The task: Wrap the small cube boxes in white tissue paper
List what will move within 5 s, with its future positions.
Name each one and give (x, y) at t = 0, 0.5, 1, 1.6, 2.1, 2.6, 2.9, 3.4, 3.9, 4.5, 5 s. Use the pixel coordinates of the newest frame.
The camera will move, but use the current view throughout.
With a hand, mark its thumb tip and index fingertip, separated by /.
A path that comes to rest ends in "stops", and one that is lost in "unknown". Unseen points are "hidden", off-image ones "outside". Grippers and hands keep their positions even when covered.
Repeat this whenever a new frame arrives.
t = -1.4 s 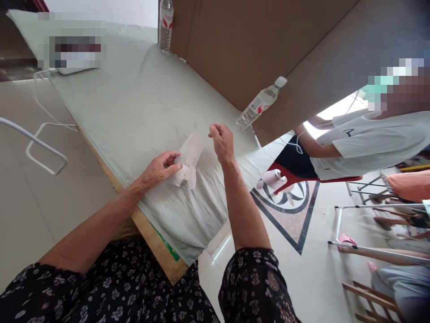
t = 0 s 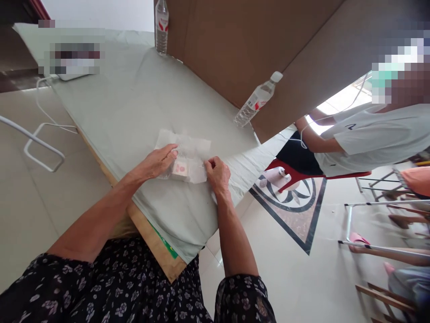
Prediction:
small cream cube box with red print: (180, 170) (180, 170) (186, 168) (226, 165) (226, 165) (225, 166) (201, 158) (178, 165) stops
white tissue paper sheet: (184, 156) (178, 168) (177, 165) (177, 165) (177, 165) (177, 165) (177, 165) (177, 165) (177, 165) (177, 165) (178, 155)
left hand: (177, 153)/(179, 148) (168, 169)/(175, 169) (176, 191)/(176, 161) (179, 183)/(176, 155) (173, 184)/(167, 156) (170, 184)/(166, 156) (171, 185)/(167, 155) (169, 185)/(167, 155) (169, 185)/(167, 154) (159, 194)/(166, 189) (165, 173)/(168, 164)
right hand: (207, 162)/(207, 165) (192, 173)/(186, 177) (186, 172)/(189, 159) (188, 173)/(193, 158) (185, 180)/(189, 167) (223, 167)/(230, 156) (199, 164)/(203, 146) (182, 172)/(174, 155) (179, 174)/(172, 157) (181, 174)/(181, 155) (184, 170)/(184, 173)

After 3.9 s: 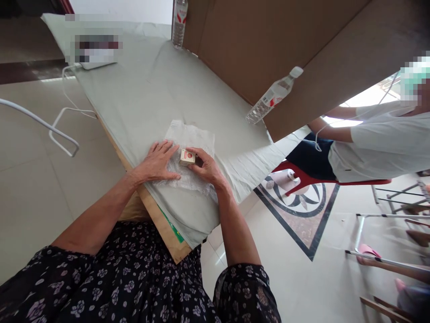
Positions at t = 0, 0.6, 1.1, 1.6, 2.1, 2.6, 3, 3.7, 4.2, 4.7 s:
small cream cube box with red print: (187, 158) (186, 157) (186, 157) (189, 158) (189, 161) (184, 161) (173, 159) (173, 160) (179, 160) (189, 160)
white tissue paper sheet: (189, 155) (189, 155) (191, 145) (191, 145) (191, 148) (190, 147) (189, 144) (189, 146) (197, 147) (199, 152)
left hand: (178, 175)/(178, 146) (169, 182)/(175, 179) (177, 162)/(179, 155) (187, 154)/(183, 156) (185, 156)/(182, 158) (185, 155)/(182, 155) (169, 151)/(167, 147) (169, 154)/(162, 156) (185, 151)/(182, 149) (186, 159)/(187, 159)
right hand: (189, 165)/(183, 149) (191, 166)/(192, 147) (194, 161)/(194, 164) (194, 157)/(196, 160) (195, 156)/(197, 160) (188, 164)/(182, 163) (182, 163)/(179, 160) (180, 163)/(178, 161) (183, 165)/(182, 146) (216, 163)/(217, 153)

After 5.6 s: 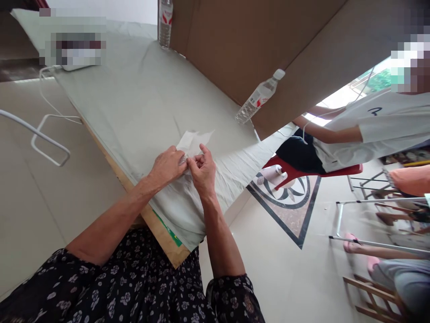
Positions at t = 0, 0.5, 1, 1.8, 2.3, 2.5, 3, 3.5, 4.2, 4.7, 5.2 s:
small cream cube box with red print: (186, 162) (184, 160) (186, 163) (186, 164) (186, 165) (184, 164) (184, 170) (181, 170) (183, 167) stops
white tissue paper sheet: (193, 145) (191, 145) (192, 149) (189, 145) (190, 143) (190, 146) (187, 169) (183, 164) (186, 160) (183, 164) (183, 164)
left hand: (184, 161)/(181, 162) (184, 166)/(185, 160) (184, 165)/(184, 151) (184, 166)/(187, 160) (184, 165)/(185, 163) (183, 165)/(184, 158) (176, 167)/(181, 158) (183, 168)/(185, 160) (187, 160)/(188, 153) (186, 161)/(187, 152) (185, 159)/(185, 151)
right hand: (189, 159)/(198, 143) (186, 166)/(190, 143) (197, 159)/(198, 139) (186, 143)/(190, 145) (185, 143)/(186, 145) (184, 145)/(185, 148) (184, 172)/(181, 164) (189, 157)/(186, 165) (188, 159)/(189, 157) (188, 155)/(186, 157) (187, 152)/(183, 154)

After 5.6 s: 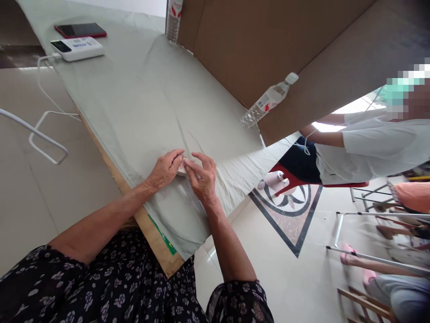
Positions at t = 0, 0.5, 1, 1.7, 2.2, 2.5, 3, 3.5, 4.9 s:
white tissue paper sheet: (182, 167) (182, 165) (184, 164) (183, 162) (183, 161) (188, 157) (190, 152) (191, 160) (193, 155)
left hand: (182, 155)/(184, 150) (176, 151)/(178, 143) (175, 172)/(181, 141) (177, 169)/(180, 140) (181, 170)/(182, 140) (184, 170)/(185, 144) (185, 166)/(186, 150) (173, 155)/(170, 157) (174, 151)/(179, 136)
right hand: (185, 165)/(181, 161) (197, 171)/(201, 157) (179, 172)/(191, 145) (192, 162)/(198, 150) (188, 144)/(186, 148) (197, 127)/(195, 131) (200, 142)/(203, 145) (213, 154)/(210, 156) (223, 155)/(218, 158)

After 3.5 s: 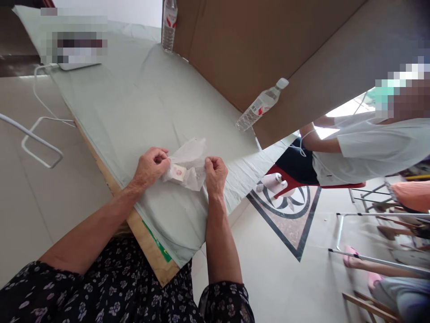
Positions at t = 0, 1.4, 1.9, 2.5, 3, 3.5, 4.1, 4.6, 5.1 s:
small cream cube box with red print: (177, 175) (177, 175) (177, 175) (177, 175) (182, 170) (229, 168) (228, 169) (222, 163) (182, 165)
left hand: (168, 160)/(166, 162) (170, 156)/(175, 142) (169, 157)/(176, 140) (167, 157)/(171, 154) (171, 189)/(173, 162) (175, 178)/(176, 156) (170, 185)/(172, 161) (167, 182)/(172, 161) (166, 184)/(173, 160)
right hand: (208, 158)/(206, 160) (218, 159)/(214, 162) unknown

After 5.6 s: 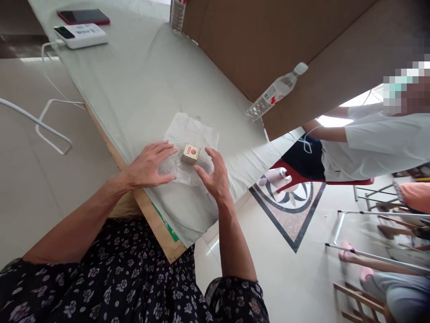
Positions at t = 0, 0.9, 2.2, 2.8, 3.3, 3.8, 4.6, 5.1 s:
small cream cube box with red print: (190, 154) (191, 153) (190, 159) (175, 156) (175, 155) (181, 156) (191, 157) (192, 158)
white tissue paper sheet: (191, 150) (194, 138) (194, 143) (193, 142) (190, 142) (203, 142) (204, 150) (202, 146)
left hand: (173, 174)/(178, 151) (189, 148)/(185, 149) (189, 151)/(186, 151) (172, 148)/(171, 141) (170, 149)/(164, 148) (184, 152)/(185, 153) (189, 156)/(190, 159) (188, 157)/(190, 157)
right hand: (193, 167)/(200, 149) (195, 148)/(197, 153) (203, 153)/(200, 152) (182, 159)/(181, 156) (181, 159)/(182, 158) (187, 159)/(185, 151) (210, 168)/(219, 161) (202, 157)/(219, 146)

